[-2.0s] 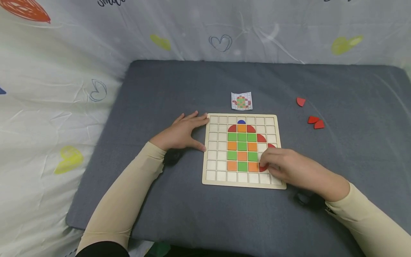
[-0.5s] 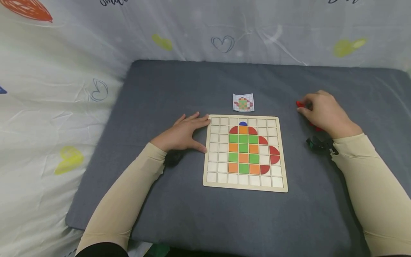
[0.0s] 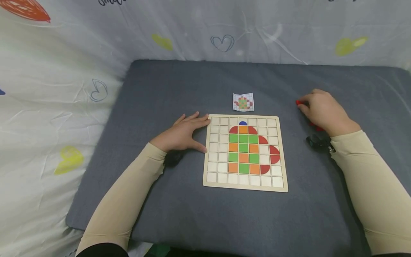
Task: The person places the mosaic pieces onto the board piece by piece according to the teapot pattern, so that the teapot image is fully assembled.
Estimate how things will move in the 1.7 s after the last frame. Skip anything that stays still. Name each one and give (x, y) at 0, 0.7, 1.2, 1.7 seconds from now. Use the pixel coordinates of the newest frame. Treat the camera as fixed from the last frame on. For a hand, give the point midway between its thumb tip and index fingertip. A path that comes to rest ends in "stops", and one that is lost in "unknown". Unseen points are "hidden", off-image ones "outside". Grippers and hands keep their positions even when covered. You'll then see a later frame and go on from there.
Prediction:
red quarter-circle mosaic piece: (299, 103) (287, 112) (260, 123) hidden
right hand: (299, 103) (287, 114) (260, 125) unknown

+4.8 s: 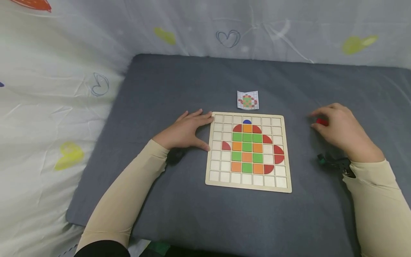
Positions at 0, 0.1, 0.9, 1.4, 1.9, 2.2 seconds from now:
red quarter-circle mosaic piece: (321, 122) (321, 122) (309, 116) (282, 124) (245, 130) hidden
right hand: (311, 120) (313, 121) (308, 117) (282, 123) (245, 132) unknown

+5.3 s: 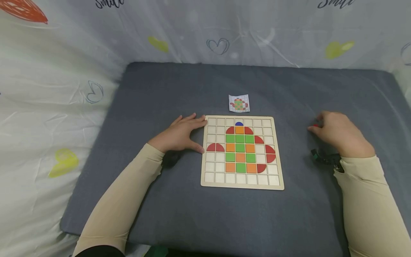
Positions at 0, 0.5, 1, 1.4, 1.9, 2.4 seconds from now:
red quarter-circle mosaic piece: (315, 126) (310, 127) (278, 133) (236, 148) (221, 159) hidden
right hand: (314, 126) (310, 133) (273, 136) (237, 153) (221, 162) unknown

